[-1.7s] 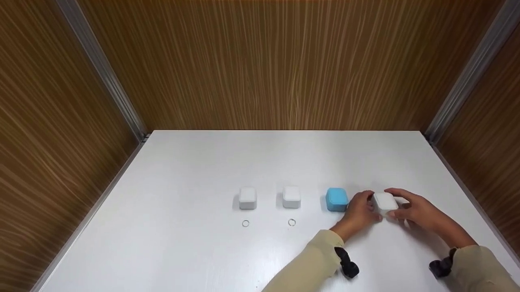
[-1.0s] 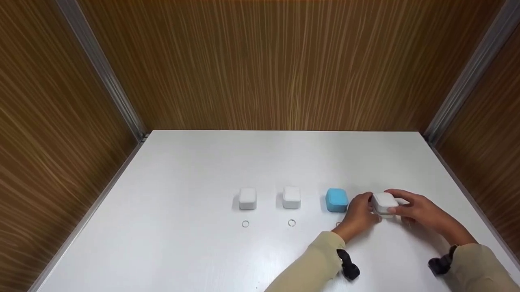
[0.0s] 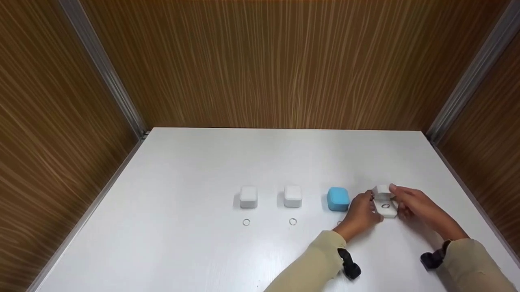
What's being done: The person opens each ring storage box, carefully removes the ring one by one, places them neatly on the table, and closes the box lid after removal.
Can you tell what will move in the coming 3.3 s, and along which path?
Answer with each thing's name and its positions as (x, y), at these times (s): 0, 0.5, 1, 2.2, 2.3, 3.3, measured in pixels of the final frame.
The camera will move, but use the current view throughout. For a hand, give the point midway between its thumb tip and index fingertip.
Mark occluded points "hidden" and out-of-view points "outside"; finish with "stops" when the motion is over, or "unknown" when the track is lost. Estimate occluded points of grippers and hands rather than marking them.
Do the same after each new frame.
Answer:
right hand: (393, 189) (402, 192) (397, 203) (390, 203) stops

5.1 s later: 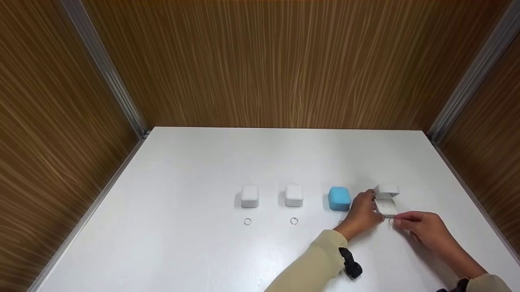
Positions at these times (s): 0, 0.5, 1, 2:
right hand: (398, 219) (394, 225) (396, 227) (400, 203)

